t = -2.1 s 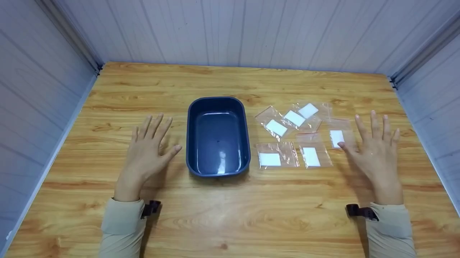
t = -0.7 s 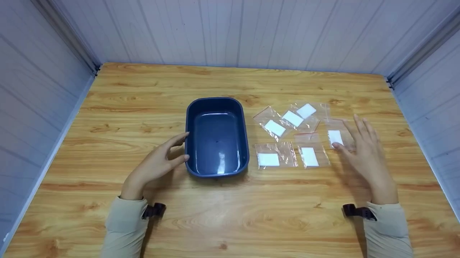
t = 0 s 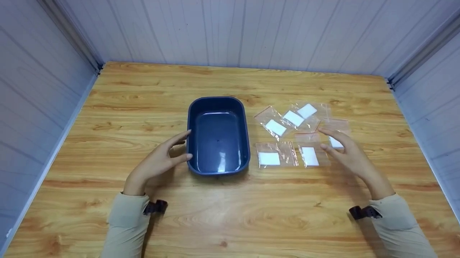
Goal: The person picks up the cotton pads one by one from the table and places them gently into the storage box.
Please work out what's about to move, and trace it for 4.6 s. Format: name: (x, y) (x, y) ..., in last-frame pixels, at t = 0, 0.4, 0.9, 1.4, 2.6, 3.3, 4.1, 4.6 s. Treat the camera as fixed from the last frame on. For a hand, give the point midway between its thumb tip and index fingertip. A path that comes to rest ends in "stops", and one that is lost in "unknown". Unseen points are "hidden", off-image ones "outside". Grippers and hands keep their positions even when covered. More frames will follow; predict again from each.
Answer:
cotton pad in clear zip bag: (275, 156) (275, 156) (275, 156) (275, 156) (270, 154) (267, 152) (270, 143) (272, 135)
right hand: (318, 136) (304, 142) (293, 153) (287, 156) (282, 155) (280, 154) (283, 144) (283, 134)

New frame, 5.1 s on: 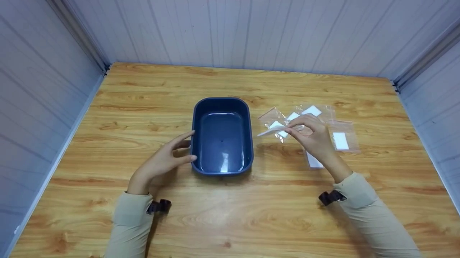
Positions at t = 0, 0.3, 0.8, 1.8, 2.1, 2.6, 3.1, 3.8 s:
cotton pad in clear zip bag: (274, 130) (268, 127) (252, 129) (223, 144) (220, 147) (223, 156) stops
right hand: (285, 127) (281, 125) (266, 125) (230, 140) (227, 143) (226, 141) (236, 136) (255, 118)

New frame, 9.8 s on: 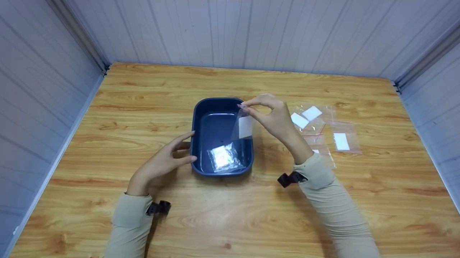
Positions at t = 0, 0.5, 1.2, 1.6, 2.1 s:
cotton pad in clear zip bag: (244, 125) (234, 134) (228, 145) (225, 150) (225, 150)
right hand: (241, 106) (229, 115) (223, 127) (224, 127) (230, 125)

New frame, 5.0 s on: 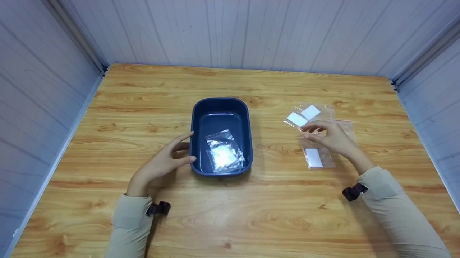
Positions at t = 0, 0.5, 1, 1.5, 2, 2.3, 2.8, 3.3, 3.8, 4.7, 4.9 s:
cotton pad in clear zip bag: (315, 154) (315, 154) (315, 154) (313, 154) (310, 154) (308, 153) (307, 153) (304, 150) (306, 139) (296, 129) (290, 128)
right hand: (301, 131) (304, 133) (302, 133) (301, 135) (302, 136) (301, 136) (302, 136) (304, 131) (312, 122) (306, 115) (298, 115)

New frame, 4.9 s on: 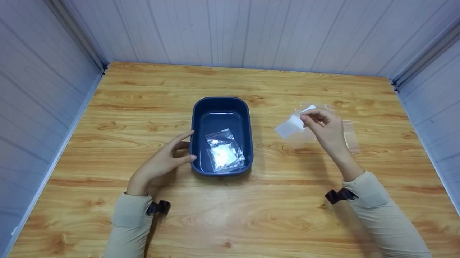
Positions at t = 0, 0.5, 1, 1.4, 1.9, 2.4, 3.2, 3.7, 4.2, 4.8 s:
cotton pad in clear zip bag: (291, 128) (274, 125) (260, 123) (248, 121) (232, 125) (225, 131) (226, 136) stops
right hand: (299, 115) (283, 112) (269, 107) (256, 105) (236, 110) (227, 117) (224, 116) (226, 113) (236, 116) (256, 116)

